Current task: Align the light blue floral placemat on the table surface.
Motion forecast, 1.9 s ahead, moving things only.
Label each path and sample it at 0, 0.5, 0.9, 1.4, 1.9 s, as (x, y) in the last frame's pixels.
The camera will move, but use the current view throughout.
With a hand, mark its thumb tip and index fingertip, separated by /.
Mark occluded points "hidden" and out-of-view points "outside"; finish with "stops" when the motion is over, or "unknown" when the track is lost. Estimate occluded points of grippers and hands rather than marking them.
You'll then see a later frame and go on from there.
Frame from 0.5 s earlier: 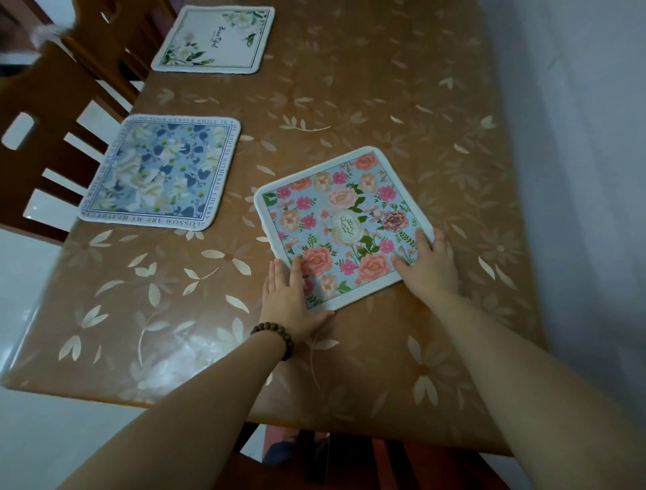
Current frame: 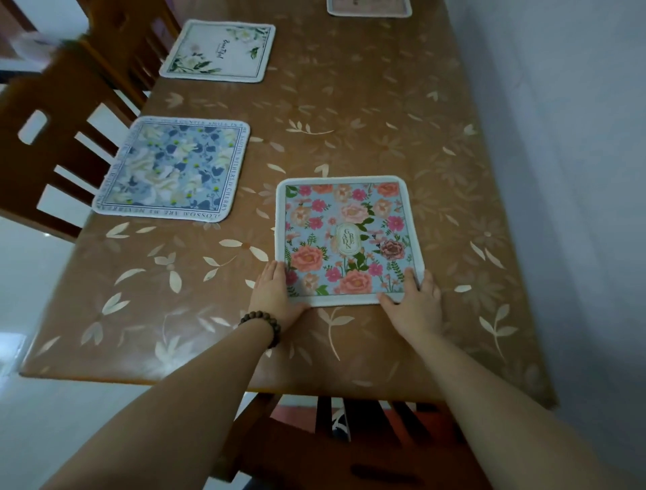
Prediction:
light blue placemat with pink roses: (347, 239) (355, 282) (364, 298) (369, 312) (369, 320)
left hand: (312, 296)/(286, 261) (307, 348)/(287, 299) (321, 361)/(297, 314) (325, 382)/(300, 337) (326, 359)/(293, 329)
right hand: (380, 290)/(410, 264) (385, 346)/(420, 316) (393, 366)/(428, 328) (397, 388)/(434, 343) (406, 370)/(434, 329)

